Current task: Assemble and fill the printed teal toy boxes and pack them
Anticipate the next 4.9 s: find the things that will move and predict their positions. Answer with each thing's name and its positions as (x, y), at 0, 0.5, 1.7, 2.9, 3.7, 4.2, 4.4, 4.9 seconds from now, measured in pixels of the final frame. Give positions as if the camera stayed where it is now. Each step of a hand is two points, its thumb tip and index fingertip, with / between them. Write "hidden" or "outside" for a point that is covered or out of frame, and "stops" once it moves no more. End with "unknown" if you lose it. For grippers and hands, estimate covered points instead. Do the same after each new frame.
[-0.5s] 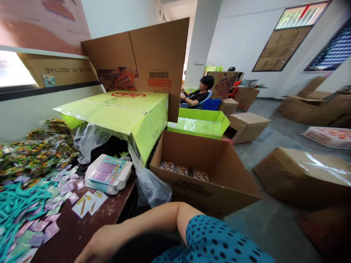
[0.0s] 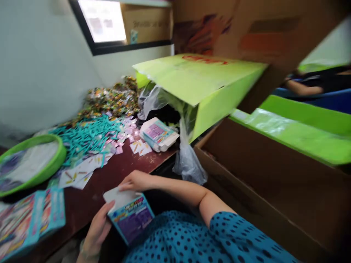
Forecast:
printed teal toy box: (131, 217) (136, 204) (135, 209) (88, 212) outside (3, 227) stops
printed teal toy box: (159, 133) (159, 133) (159, 133) (159, 133) (159, 133) (158, 131) (158, 133) (112, 189)
right hand: (119, 190)/(119, 187) (130, 184)/(128, 186) (138, 197)/(134, 192) (134, 187)/(128, 173) (109, 202)/(106, 196) (157, 148)/(158, 139) (160, 146)/(159, 142) (123, 200)/(120, 184)

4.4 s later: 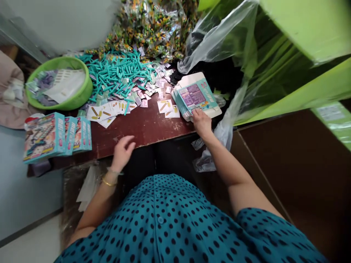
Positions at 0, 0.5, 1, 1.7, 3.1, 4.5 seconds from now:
printed teal toy box: (197, 96) (131, 142) (137, 161) (144, 167) (137, 132) (106, 144)
white instruction card: (165, 106) (165, 106) (165, 106) (165, 106) (165, 106) (159, 131)
left hand: (134, 143)/(133, 137) (129, 143)/(127, 138) (136, 147)/(123, 133) (135, 145)/(137, 135) (112, 142)/(113, 135) (102, 141)/(110, 149)
right hand: (194, 114)/(194, 109) (143, 154)/(143, 140) (155, 146)/(152, 140) (149, 143)/(146, 142) (138, 147)/(130, 139) (159, 128)/(158, 128)

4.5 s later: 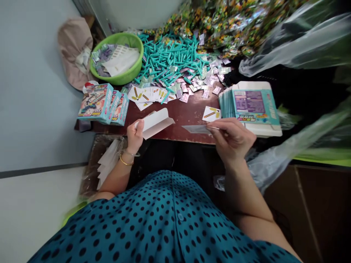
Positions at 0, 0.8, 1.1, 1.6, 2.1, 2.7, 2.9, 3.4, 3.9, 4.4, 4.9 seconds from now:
printed teal toy box: (154, 124) (153, 123) (152, 124) (153, 124) (144, 119) (161, 122) (155, 122) (155, 127) (148, 114) (145, 113) (145, 113)
white instruction card: (197, 129) (183, 129) (192, 120) (183, 130) hidden hidden hidden hidden hidden hidden hidden
small lilac sachet: hidden hidden hidden hidden hidden (197, 96) (185, 118) (171, 136) hidden hidden hidden
black plastic toy frame: hidden hidden hidden hidden hidden hidden hidden hidden hidden (271, 97) (176, 119)
left hand: (143, 119)/(144, 129) (139, 118)/(142, 128) (138, 118)/(141, 129) (140, 119)/(143, 129) (130, 114)/(135, 123) (148, 117)/(151, 121) (142, 119)/(146, 125) (142, 123)/(145, 129) (160, 129)/(160, 123) (186, 130)/(185, 120) (180, 120)/(176, 121)
right hand: (207, 127)/(206, 127) (192, 126)/(190, 127) (196, 122)/(199, 124) (188, 133)/(181, 134) (193, 94)/(189, 91) (193, 100)/(199, 94) (177, 129)/(184, 119) (177, 139)/(170, 137) (273, 87)/(285, 82) (276, 94)/(278, 91) (201, 68)/(204, 59)

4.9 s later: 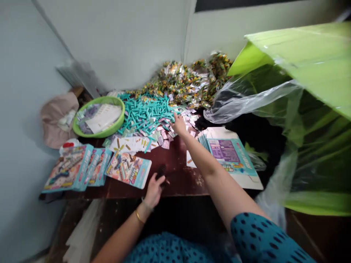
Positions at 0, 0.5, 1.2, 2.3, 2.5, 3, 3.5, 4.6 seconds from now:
black plastic toy frame: (161, 174) (174, 163) (179, 162) (167, 181) (171, 181) (175, 181) (179, 185) (188, 171)
teal T-shaped plastic tool: (173, 119) (166, 166) (174, 166) (164, 189) (166, 190) (164, 191) (163, 187) (172, 179)
clear bag of colorful beads: hidden hidden (207, 103) (171, 190) (175, 196) (174, 194) (176, 197) (181, 179)
left hand: (165, 176)/(162, 175) (170, 163)/(168, 158) (176, 164)/(170, 155) (169, 186)/(166, 179) (169, 188)/(166, 180) (166, 183)/(169, 183) (169, 185)/(170, 187) (178, 187)/(179, 182)
right hand: (175, 122)/(176, 115) (176, 175)/(170, 165) (207, 106)/(205, 107) (174, 197)/(178, 193) (172, 202)/(174, 194) (171, 191)/(176, 192) (173, 200)/(176, 195) (186, 190)/(187, 174)

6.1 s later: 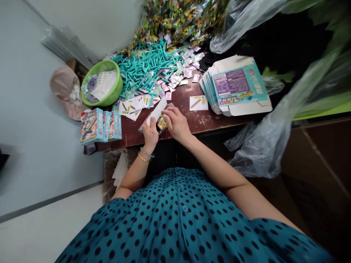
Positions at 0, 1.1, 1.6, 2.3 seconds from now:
printed teal toy box: (155, 117) (166, 119) (159, 117) (156, 124)
left hand: (152, 116)/(156, 118) (139, 108)/(152, 105) (150, 113)/(150, 109) (152, 114)/(156, 110)
right hand: (169, 113)/(164, 109) (170, 113)/(169, 107) (167, 105)/(163, 105) (154, 115)/(149, 111)

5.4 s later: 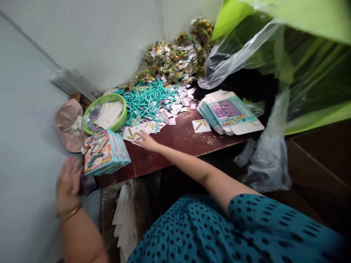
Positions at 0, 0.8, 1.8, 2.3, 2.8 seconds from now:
printed teal toy box: (231, 112) (235, 118) (177, 165) (186, 172) (194, 179)
left hand: (74, 162)/(77, 159) (214, 158)/(212, 151) (166, 159)/(163, 157) (170, 160)/(160, 153) (178, 163)/(180, 160)
right hand: (137, 137)/(138, 132) (229, 139)/(222, 139) (218, 128)/(224, 116) (189, 158)/(183, 144) (192, 155)/(185, 152)

